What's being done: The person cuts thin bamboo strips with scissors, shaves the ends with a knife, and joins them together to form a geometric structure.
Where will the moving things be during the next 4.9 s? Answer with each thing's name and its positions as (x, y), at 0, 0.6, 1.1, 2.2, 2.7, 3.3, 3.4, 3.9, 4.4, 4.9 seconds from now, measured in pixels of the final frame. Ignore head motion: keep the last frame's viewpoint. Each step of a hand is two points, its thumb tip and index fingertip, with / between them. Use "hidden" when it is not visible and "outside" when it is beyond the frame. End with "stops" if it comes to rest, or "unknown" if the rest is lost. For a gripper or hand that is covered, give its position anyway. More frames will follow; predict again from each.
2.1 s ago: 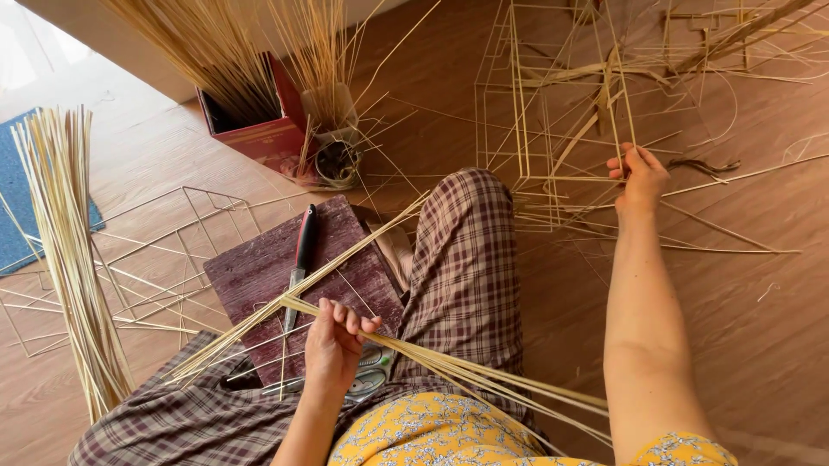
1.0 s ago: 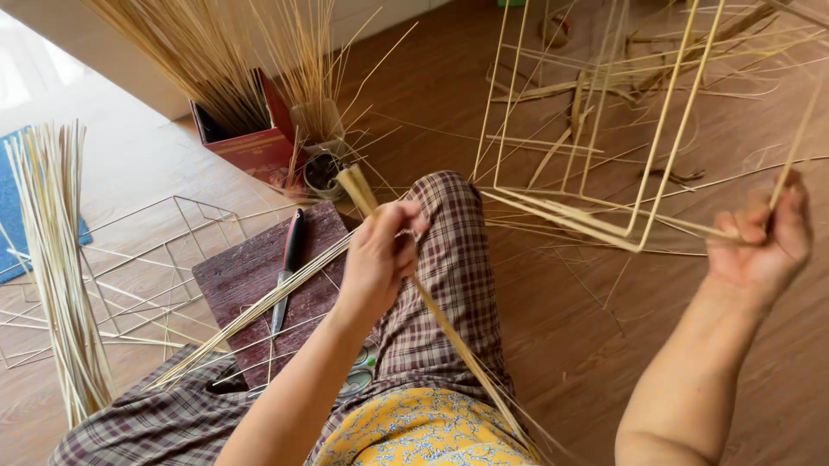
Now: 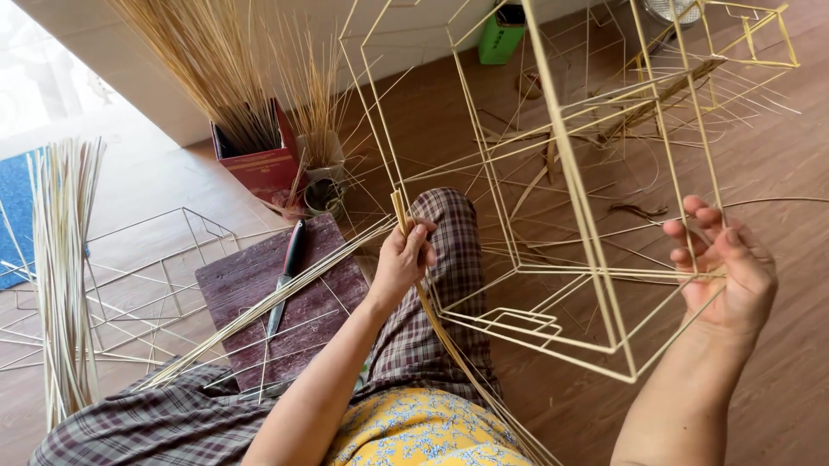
large double-edged bamboo frame: (544, 162) (507, 172) (475, 161) (525, 121) (510, 114) (472, 112) stops
thin bundle of bamboo strips: (447, 343) (443, 344) (443, 352) (425, 369) (391, 348) (283, 313) (280, 303) (380, 260) (381, 264) (382, 284)
thick bundle of pale bamboo strips: (62, 278) (62, 278) (62, 278) (62, 278) (62, 278) (62, 278) (62, 278) (70, 304) (100, 313) outside
left hand: (419, 226)/(434, 229) (395, 233)/(382, 210) (390, 238)/(369, 211) (343, 291)/(362, 288) (319, 285)/(339, 281) (211, 280)/(235, 272) (201, 283)/(223, 255) (96, 309)/(22, 331) (93, 328)/(84, 330) outside
right hand: (730, 232)/(707, 225) (724, 226)/(699, 213) (724, 210)/(694, 201) (609, 155)/(601, 146) (548, 171)/(545, 168) (305, 318)/(300, 325) (305, 310)/(301, 321) (374, 263)/(369, 273) (372, 265)/(368, 277) (355, 271)/(349, 284)

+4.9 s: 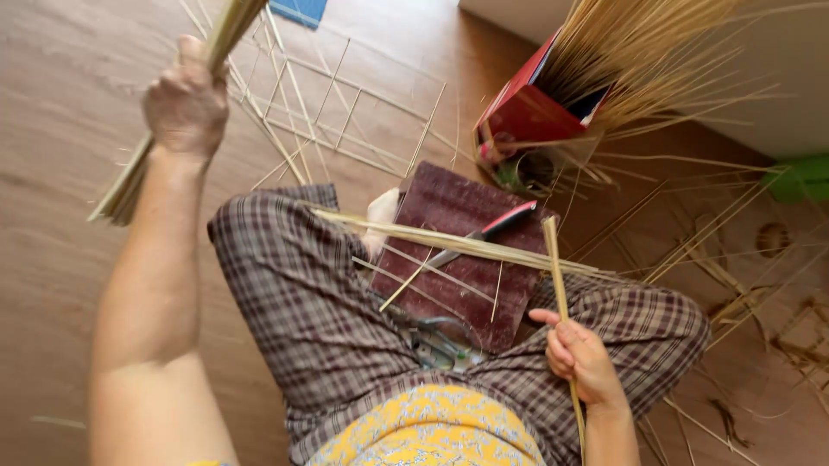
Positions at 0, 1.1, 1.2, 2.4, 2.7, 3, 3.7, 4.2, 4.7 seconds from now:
thin bundle of bamboo strips: (570, 356) (641, 411) (647, 413) (527, 318) (535, 312) (563, 337) (658, 425) (639, 423) (604, 404)
thick bundle of pale bamboo strips: (188, 91) (356, 380) (332, 395) (378, 360) stops
house-shaped bamboo frame: (337, 101) (337, 101) (337, 101) (321, 102) (315, 92) outside (483, 147) (522, 175) (542, 221)
left hand: (218, 58)/(199, 64) (305, 426)/(295, 409) (306, 442)/(305, 397) (336, 102)/(325, 95) (306, 104)/(314, 117) (239, 10)/(249, 33) (556, 201)/(545, 171) (595, 209)/(583, 187) (465, 265)/(477, 221)
right hand: (558, 322)/(533, 317) (647, 402)/(610, 372) (656, 408)/(614, 373) (514, 296)/(486, 288) (526, 290)/(499, 280) (558, 307)/(527, 294) (663, 414)/(619, 371) (641, 410)/(600, 370) (586, 388)/(561, 344)

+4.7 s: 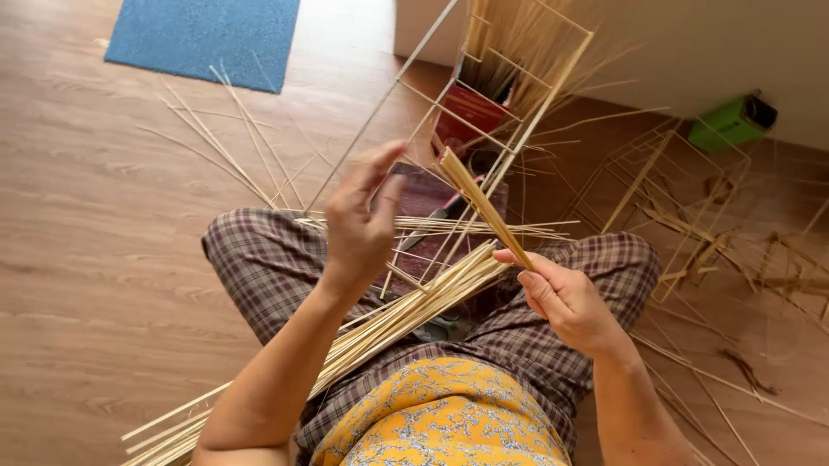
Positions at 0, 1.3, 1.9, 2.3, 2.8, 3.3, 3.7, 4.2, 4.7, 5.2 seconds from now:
thin bundle of bamboo strips: (544, 285) (475, 247) (482, 251) (480, 249) (502, 267) (493, 271) (492, 265) (432, 199) (419, 193) (437, 206)
left hand: (401, 181)/(405, 150) (338, 186)/(346, 167) (341, 159)/(350, 155) (342, 159)/(343, 155) (340, 160)/(336, 164) (338, 161)/(335, 163) (333, 158)/(340, 161) (328, 169)/(355, 169) (331, 177)/(353, 171) (335, 145)/(361, 136)
right hand: (526, 273)/(502, 251) (414, 223)/(404, 195) (411, 228)/(403, 198) (410, 227)/(402, 200) (452, 243)/(458, 227) (458, 249)/(464, 239) (463, 246)/(469, 243) (365, 168)/(368, 168) (343, 167)/(344, 162) (343, 166)/(347, 160)

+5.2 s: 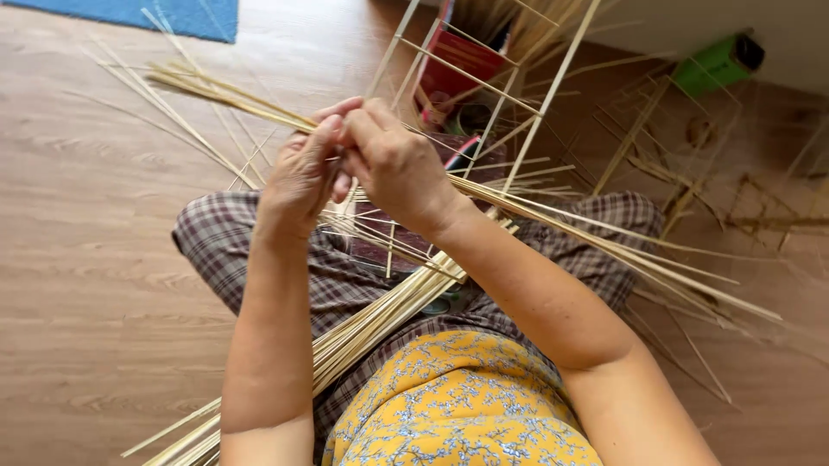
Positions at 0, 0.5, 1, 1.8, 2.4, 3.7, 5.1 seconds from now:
thin bundle of bamboo strips: (453, 184) (460, 184) (460, 192) (476, 200) (471, 197) (583, 195) (525, 179)
house-shaped bamboo frame: (460, 104) (440, 101) (447, 102) (443, 104) (447, 106) (428, 105) (316, 97)
left hand: (331, 118)/(357, 103) (320, 118)/(342, 108) (327, 125)/(349, 114) (327, 126)/(344, 118) (332, 127)/(352, 122) (300, 167)/(319, 152) (265, 57)/(255, 41)
right hand: (343, 144)/(349, 137) (476, 195)/(491, 174) (511, 218)/(521, 211) (522, 215)/(535, 216) (517, 215)/(528, 220) (602, 211)/(608, 211) (559, 205)/(562, 199)

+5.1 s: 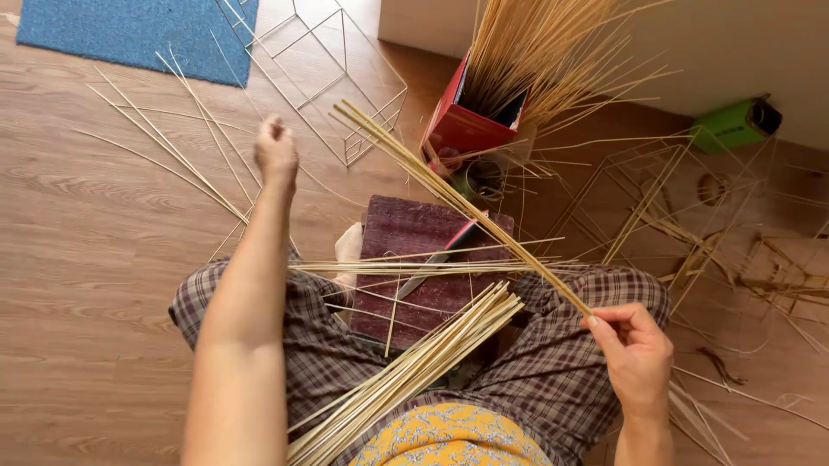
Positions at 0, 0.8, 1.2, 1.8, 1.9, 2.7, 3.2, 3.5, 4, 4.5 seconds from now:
thin bundle of bamboo strips: (557, 285) (405, 414) (340, 439) (322, 450) (322, 455) (325, 443) (337, 426) (346, 417) (417, 429) (569, 369)
thick bundle of pale bamboo strips: (389, 388) (389, 388) (389, 388) outside outside outside outside outside stops
left hand: (288, 131)/(279, 115) (321, 451)/(305, 447) outside outside outside outside outside outside outside/(370, 441) (432, 415)/(438, 407)
right hand: (594, 319)/(597, 313) (452, 405)/(449, 399) (391, 410)/(387, 401) (379, 410)/(373, 404) (379, 415)/(372, 407) (385, 399)/(376, 392) (378, 396)/(372, 388) (383, 399)/(379, 392) (445, 418)/(442, 408) (544, 441)/(518, 381)

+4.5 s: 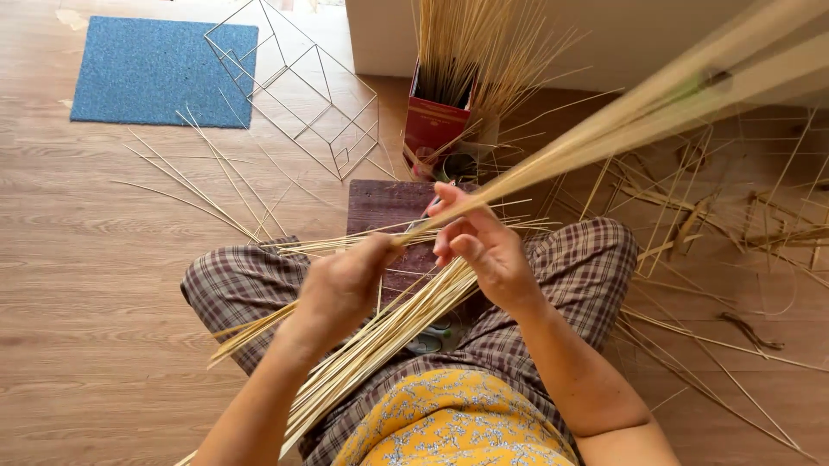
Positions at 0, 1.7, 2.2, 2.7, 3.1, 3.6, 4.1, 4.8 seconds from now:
thick bundle of pale bamboo strips: (356, 356) hidden (375, 363) (330, 383) (199, 338) (188, 145) (290, 177) (233, 224)
small bunch of golden bamboo strips: hidden (470, 62) outside (671, 154) (685, 214) (651, 229) (628, 210) (625, 211)
right hand: (463, 235)/(442, 202) (436, 79)/(439, 88) outside/(475, 11) (765, 197)/(744, 191) (755, 253)/(735, 241) (723, 247)/(704, 244) (688, 208)/(670, 215) (697, 215)/(679, 215)

